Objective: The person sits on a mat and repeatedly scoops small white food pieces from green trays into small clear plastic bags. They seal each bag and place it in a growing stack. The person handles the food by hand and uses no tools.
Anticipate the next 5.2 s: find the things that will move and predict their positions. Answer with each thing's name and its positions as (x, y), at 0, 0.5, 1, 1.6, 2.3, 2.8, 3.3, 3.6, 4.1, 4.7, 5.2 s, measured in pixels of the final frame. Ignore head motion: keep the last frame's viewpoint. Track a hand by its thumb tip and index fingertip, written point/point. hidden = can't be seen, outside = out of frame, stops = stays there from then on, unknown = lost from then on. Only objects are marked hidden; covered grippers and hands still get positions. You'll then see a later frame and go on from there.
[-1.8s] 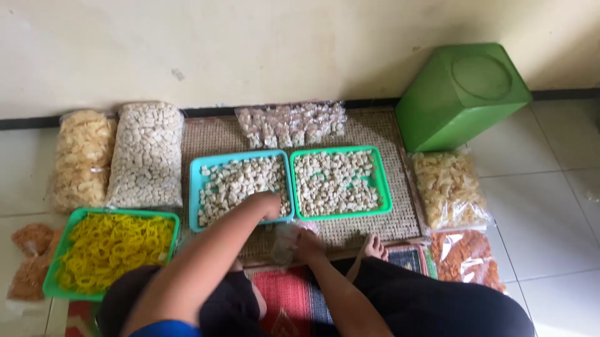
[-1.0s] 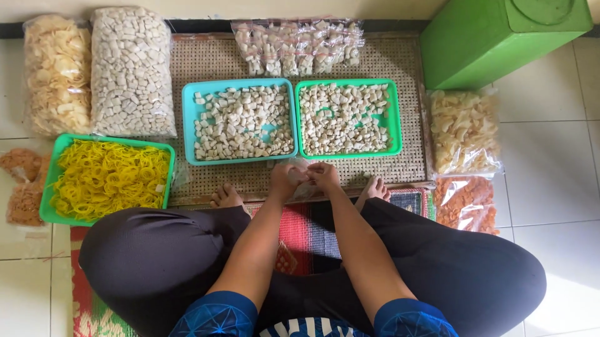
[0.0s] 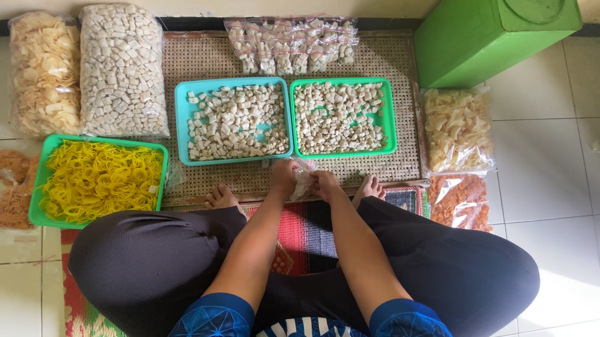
small clear zip bag with red strip: hidden hidden (306, 169) (323, 71) (315, 57) (305, 55) (307, 63) (316, 51) (313, 52) (306, 46) (303, 45)
left hand: (297, 169)/(298, 168) (285, 162)/(287, 161) (295, 164)/(290, 175) (287, 96)/(290, 113) (298, 72)/(298, 68) (307, 76)/(305, 72) (307, 80)/(306, 74) (303, 74)/(301, 72) (304, 71)/(302, 67) (295, 69)/(293, 47) (298, 46)/(293, 41)
right hand: (310, 171)/(309, 174) (324, 179)/(326, 181) (312, 169)/(311, 169) (326, 61)/(330, 62) (319, 65)/(329, 51) (316, 60)/(312, 65) (314, 67)/(311, 66) (320, 64)/(317, 65) (313, 59)/(324, 52) (320, 50)/(314, 62) (314, 66)/(318, 67)

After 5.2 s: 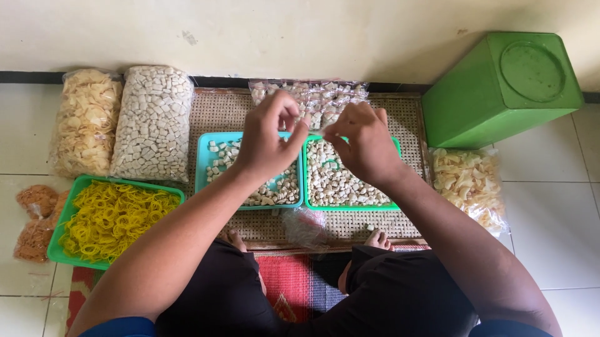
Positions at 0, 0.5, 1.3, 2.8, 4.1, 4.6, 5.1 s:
small clear zip bag with red strip: (314, 122) (306, 168) (308, 171) (283, 128) (290, 156) (288, 139) (290, 128)
small white food piece: hidden hidden hidden (336, 163) (309, 148) hidden hidden
left hand: (309, 125)/(305, 121) (326, 191)/(312, 169) (321, 211)/(317, 170) (302, 144)/(305, 131) (316, 163)/(322, 154) (304, 154)/(308, 140) (305, 144)/(310, 129)
right hand: (324, 138)/(327, 139) (318, 184)/(300, 168) (320, 198)/(298, 183) (339, 165)/(336, 161) (307, 138)/(304, 160) (347, 158)/(342, 155) (333, 167)/(332, 161)

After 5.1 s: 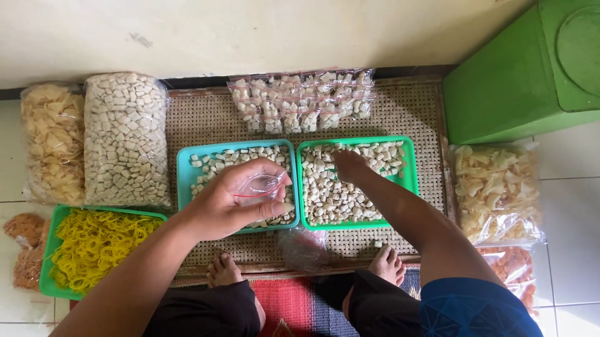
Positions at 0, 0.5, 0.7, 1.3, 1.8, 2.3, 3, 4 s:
small clear zip bag with red strip: (261, 188) (253, 195) (257, 191) (256, 206) (261, 263) (271, 268) (235, 208) (246, 217)
small white food piece: hidden hidden hidden (308, 150) (252, 285) hidden hidden hidden
left hand: (281, 211)/(289, 184) (277, 216)/(285, 189) (278, 215)/(286, 188) (257, 206)/(290, 193) (269, 265)/(303, 238) (296, 287)/(309, 262) (247, 208)/(282, 183) (212, 191)/(278, 213)
right hand: (338, 172)/(337, 163) (332, 170)/(324, 162) (328, 177)/(318, 169) (310, 157)/(307, 150) (256, 297)/(256, 286) (271, 286)/(284, 281) (349, 173)/(343, 171) (328, 178)/(333, 166)

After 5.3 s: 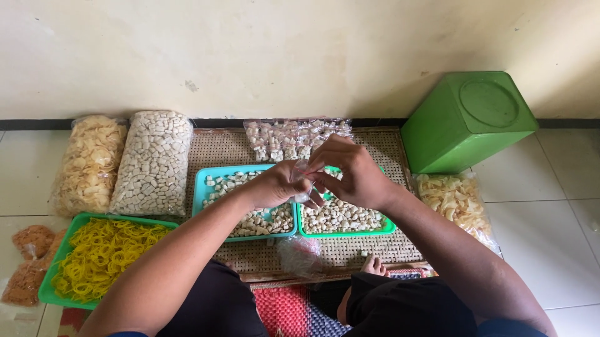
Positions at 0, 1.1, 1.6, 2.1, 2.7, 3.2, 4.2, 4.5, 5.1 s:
small clear zip bag with red strip: (304, 184) (288, 165) (281, 145) (271, 150) (294, 175) (291, 184) (299, 184) (298, 187) (274, 160)
small white food piece: hidden hidden hidden hidden (307, 142) (292, 174) hidden hidden hidden
left hand: (315, 182)/(325, 189) (299, 173)/(307, 173) (294, 150)/(301, 152) (237, 120)/(291, 145) (276, 141)/(315, 175) (281, 147)/(317, 180) (307, 180)/(306, 186) (318, 190)/(316, 196) (289, 161)/(299, 158)
right hand: (307, 177)/(309, 177) (326, 138)/(326, 140) (331, 194)/(319, 191) (325, 191)/(323, 190) (307, 136)/(302, 132) (298, 168)/(298, 166) (300, 177)/(300, 173) (302, 170)/(298, 167) (337, 178)/(334, 177)

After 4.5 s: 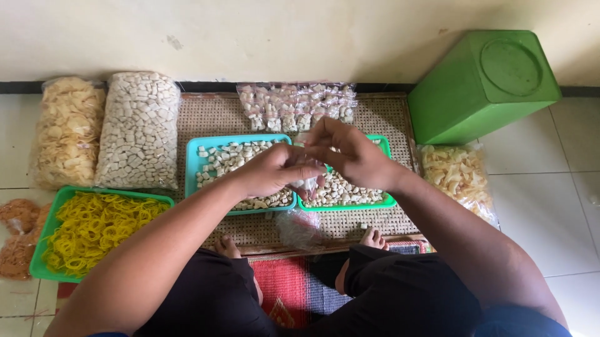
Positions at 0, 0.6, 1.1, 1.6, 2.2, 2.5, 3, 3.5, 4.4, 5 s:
small clear zip bag with red strip: (305, 168) (277, 137) (280, 110) (278, 122) (306, 148) (310, 164) (313, 159) (304, 152) (284, 132) (298, 164)
small white food piece: hidden hidden hidden (333, 166) (340, 117) (319, 152) hidden hidden hidden hidden
small white food piece: hidden hidden hidden hidden hidden hidden hidden hidden (336, 166) (305, 144)
left hand: (329, 173)/(324, 177) (294, 138)/(305, 134) (299, 108)/(303, 104) (245, 86)/(299, 108) (307, 122)/(330, 151) (327, 148)/(344, 151) (328, 164)/(335, 160) (317, 155)/(328, 156) (288, 112)/(309, 131) (294, 130)/(317, 180)
right hand: (310, 149)/(305, 146) (340, 150)/(336, 150) (324, 167)/(325, 160) (334, 170)/(334, 166) (341, 127)/(343, 111) (319, 159)/(319, 146) (317, 149)/(317, 146) (323, 87)/(319, 85) (337, 166)/(334, 166) (315, 150)/(308, 143)

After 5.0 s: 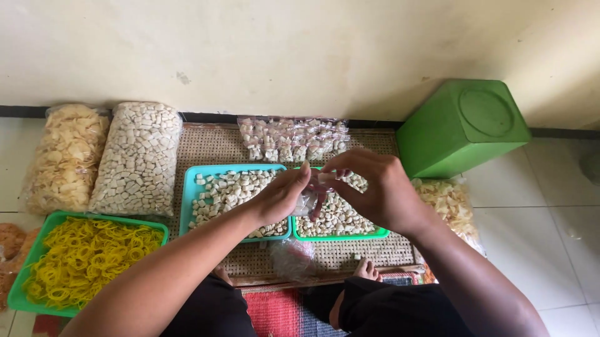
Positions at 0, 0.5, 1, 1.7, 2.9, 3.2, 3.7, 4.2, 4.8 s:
small clear zip bag with red strip: (309, 194) (309, 203) (314, 196) (298, 176) (302, 174) (298, 174) (307, 185) (304, 193) (312, 201)
small white food piece: hidden hidden hidden hidden (348, 197) (348, 187) (318, 171) hidden hidden
left hand: (306, 163)/(324, 209) (311, 175)/(317, 204) (333, 206)/(327, 208) (308, 182)/(310, 191) (313, 179)/(313, 187) (296, 161)/(312, 183) (296, 145)/(297, 194) (297, 159)/(302, 201) (329, 199)/(322, 206)
right hand: (325, 182)/(320, 175) (318, 203)/(317, 198) (328, 188)/(323, 190) (344, 185)/(339, 185) (350, 206)/(347, 201) (345, 191)/(344, 188) (324, 173)/(321, 165) (317, 187)/(320, 179) (325, 186)/(329, 185)

